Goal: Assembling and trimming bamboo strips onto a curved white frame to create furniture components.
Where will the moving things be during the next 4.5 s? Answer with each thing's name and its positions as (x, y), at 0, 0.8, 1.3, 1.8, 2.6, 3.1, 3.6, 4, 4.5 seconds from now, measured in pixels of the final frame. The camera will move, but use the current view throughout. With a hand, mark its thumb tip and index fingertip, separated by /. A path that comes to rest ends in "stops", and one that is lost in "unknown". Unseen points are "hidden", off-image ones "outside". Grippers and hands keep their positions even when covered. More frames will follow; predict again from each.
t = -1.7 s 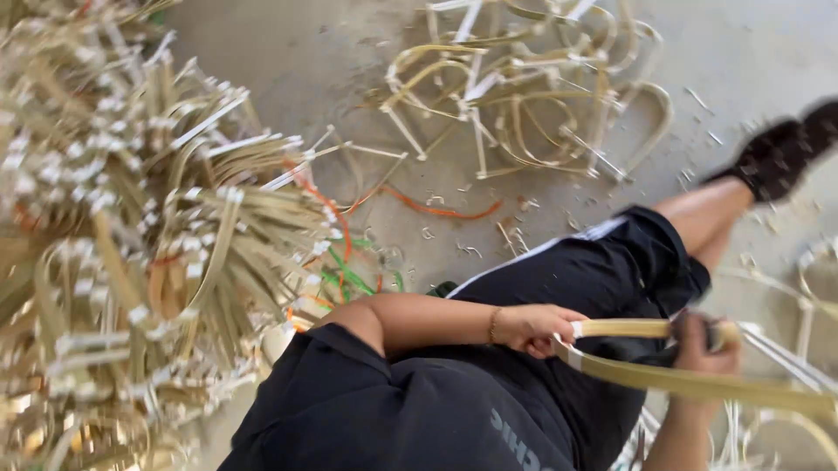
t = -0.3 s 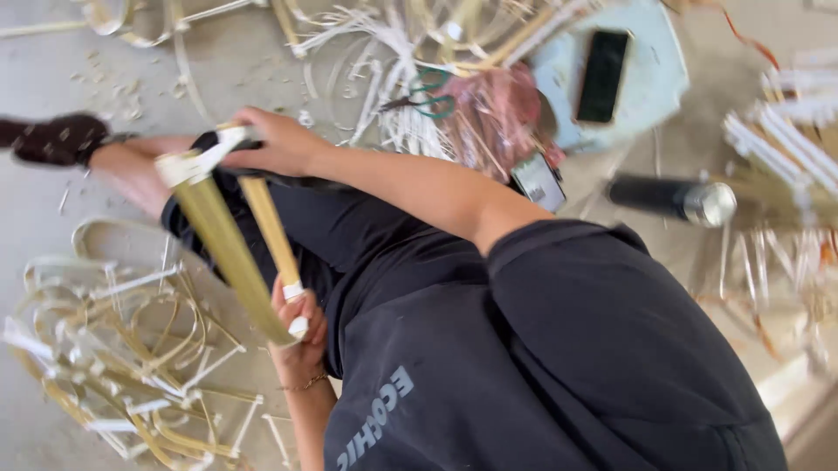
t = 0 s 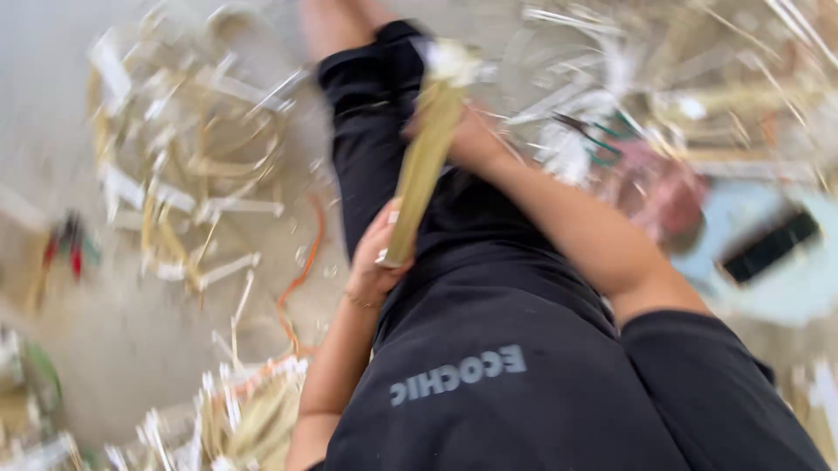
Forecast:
U-shaped bamboo frame with white crossbar: (426, 150) (473, 130) (450, 113) (404, 150) (413, 170) (433, 196) (401, 208) (417, 192) (376, 180)
dark gray cloth with red trim: (445, 81) (440, 94) (412, 189) (403, 133) (396, 177) (404, 150) (426, 201) (396, 163) (535, 186)
left hand: (403, 226)/(407, 199) (411, 243)/(415, 201) (408, 231)/(416, 198) (398, 219)/(416, 205) (399, 218)/(398, 191) (413, 213)/(420, 196) (403, 211)/(411, 194) (405, 211)/(412, 197) (369, 181)/(372, 172)
right hand: (414, 135)/(418, 126) (416, 93)/(431, 93) (401, 185)/(402, 150) (385, 135)/(394, 130) (386, 182)/(390, 171) (390, 152)/(396, 148) (395, 186)/(388, 167) (393, 171)/(401, 163) (516, 159)/(523, 126)

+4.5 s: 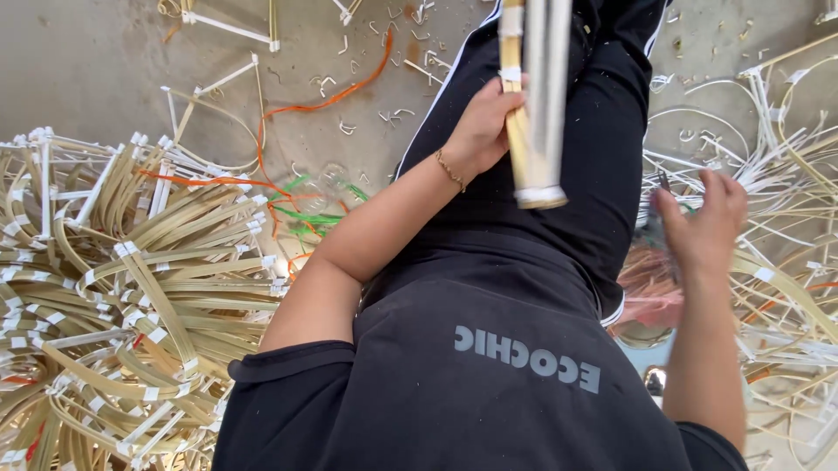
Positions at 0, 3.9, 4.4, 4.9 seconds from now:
U-shaped bamboo frame with white crossbar: (532, 98) (463, 88) (437, 73) (418, 22)
left hand: (526, 94)/(533, 86) (408, 100)/(421, 96) (386, 93)/(401, 88) (376, 65)/(393, 53)

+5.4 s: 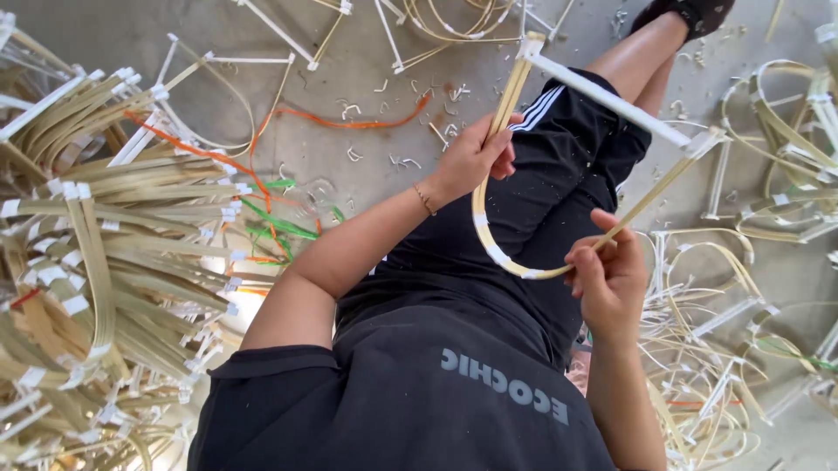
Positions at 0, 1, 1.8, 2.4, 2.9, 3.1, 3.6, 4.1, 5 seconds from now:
U-shaped bamboo frame with white crossbar: (576, 170) (476, 193) (565, 200) (666, 255) (496, 69) hidden hidden hidden hidden
left hand: (507, 131)/(521, 116) (480, 109)/(497, 79) unknown
right hand: (587, 247)/(599, 216) (460, 325)/(462, 290) (569, 276)/(590, 251) (649, 278)/(662, 254) (616, 272)/(613, 248) (608, 254)/(602, 237) (635, 340)/(653, 344) (670, 359)/(687, 361) (589, 293)/(600, 289)

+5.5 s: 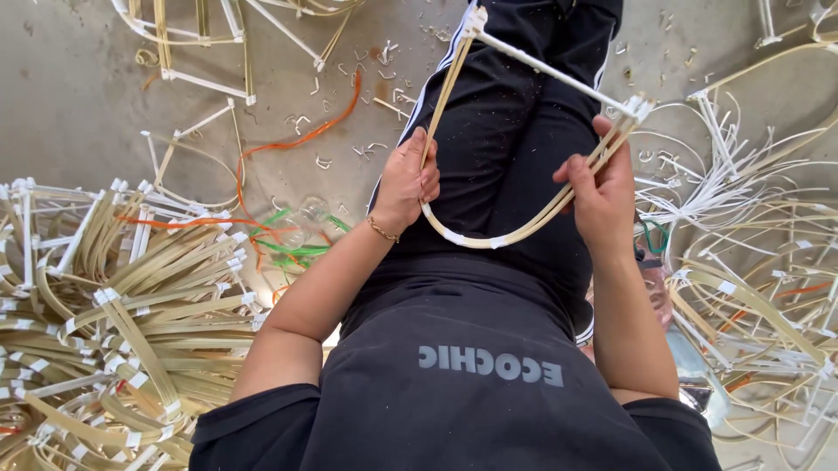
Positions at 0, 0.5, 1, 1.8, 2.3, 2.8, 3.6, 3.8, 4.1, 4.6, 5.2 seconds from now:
U-shaped bamboo frame with white crossbar: (524, 144) (498, 152) (465, 175) (432, 221) (427, 218) (432, 228) (422, 279) (420, 280) (422, 269) (456, 169) (444, 270)
red-handled shears: hidden hidden hidden hidden hidden (599, 248) (541, 235) (539, 234) (534, 226) (614, 154) (598, 142)
left hand: (417, 130)/(433, 156) (426, 81)/(417, 43) (418, 79)/(420, 61) (502, 166)/(497, 181) (499, 169)/(495, 182) (504, 165)/(510, 166) (490, 191)/(510, 179) (490, 196)/(510, 181) (488, 194)/(503, 184) (446, 63)/(446, 65) (512, 191)/(521, 182)
right hand: (578, 158)/(599, 125) (548, 191)/(580, 153) (487, 268)/(517, 204) (625, 239)/(638, 235) (568, 246)/(585, 232) (596, 253)/(590, 246) (550, 302)/(556, 224) (548, 298)/(553, 226) (540, 278)/(545, 229) (554, 221)/(570, 169) (552, 220)/(564, 166)

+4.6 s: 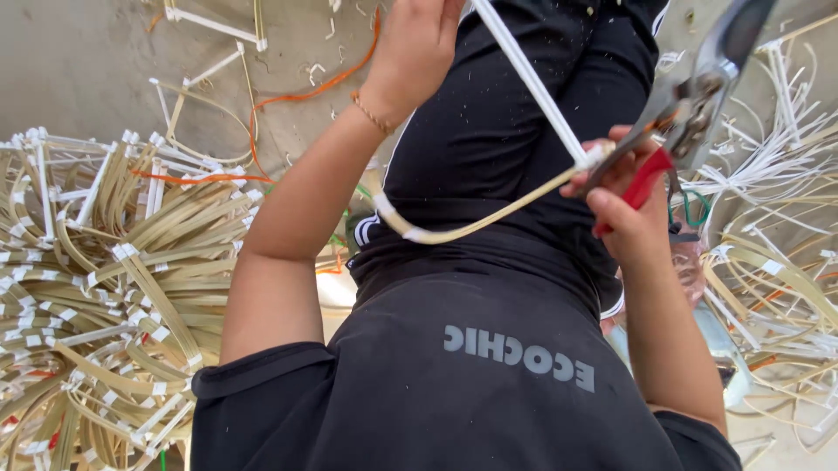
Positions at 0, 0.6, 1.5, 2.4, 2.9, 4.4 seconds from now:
U-shaped bamboo frame with white crossbar: (478, 137) (463, 251) (461, 253) (577, 67) (650, 92) hidden
red-handled shears: (674, 124) (649, 103) (592, 209) hidden hidden hidden
left hand: (468, 9)/(468, 11) (542, 163)/(552, 152) (540, 155)/(530, 177) outside unknown
right hand: (588, 197)/(610, 136) (586, 196)/(604, 133) (578, 266)/(595, 190) (647, 168)/(661, 159) (603, 154)/(610, 143) (736, 80)/(733, 69)

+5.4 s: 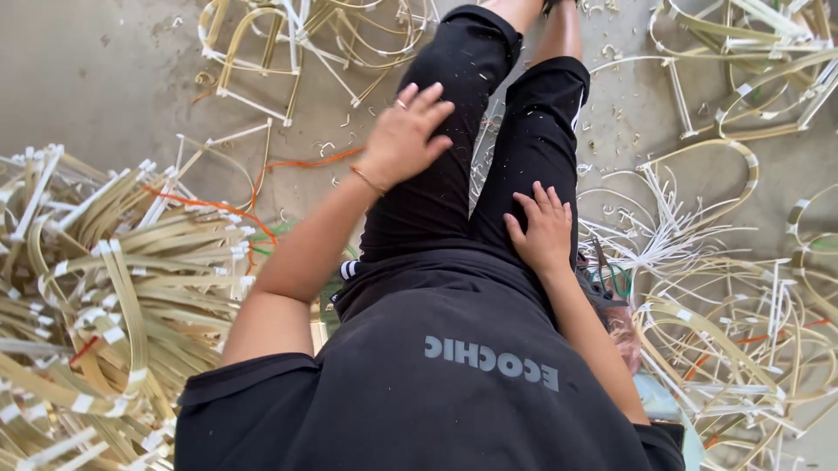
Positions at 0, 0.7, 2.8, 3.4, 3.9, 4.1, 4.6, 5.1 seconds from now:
loose bunch of bamboo frames: hidden hidden (663, 32) (635, 100) (661, 145) stops
U-shaped bamboo frame with white crossbar: hidden hidden hidden (603, 114) (607, 126) (613, 163) (586, 100) (593, 56)
left hand: (449, 142)/(449, 100) (488, 259)/(486, 239) (461, 133)/(461, 87) (483, 165)/(505, 121) (515, 135)/(528, 92) (533, 147)/(542, 111) (561, 12)/(528, 66) (478, 57)/(492, 63)
right hand: (507, 217)/(517, 194) (543, 240)/(545, 235) outside (585, 151)/(598, 160) (624, 149)/(669, 140) (665, 154)/(677, 148) (556, 170)/(570, 150) (600, 166)/(652, 124)

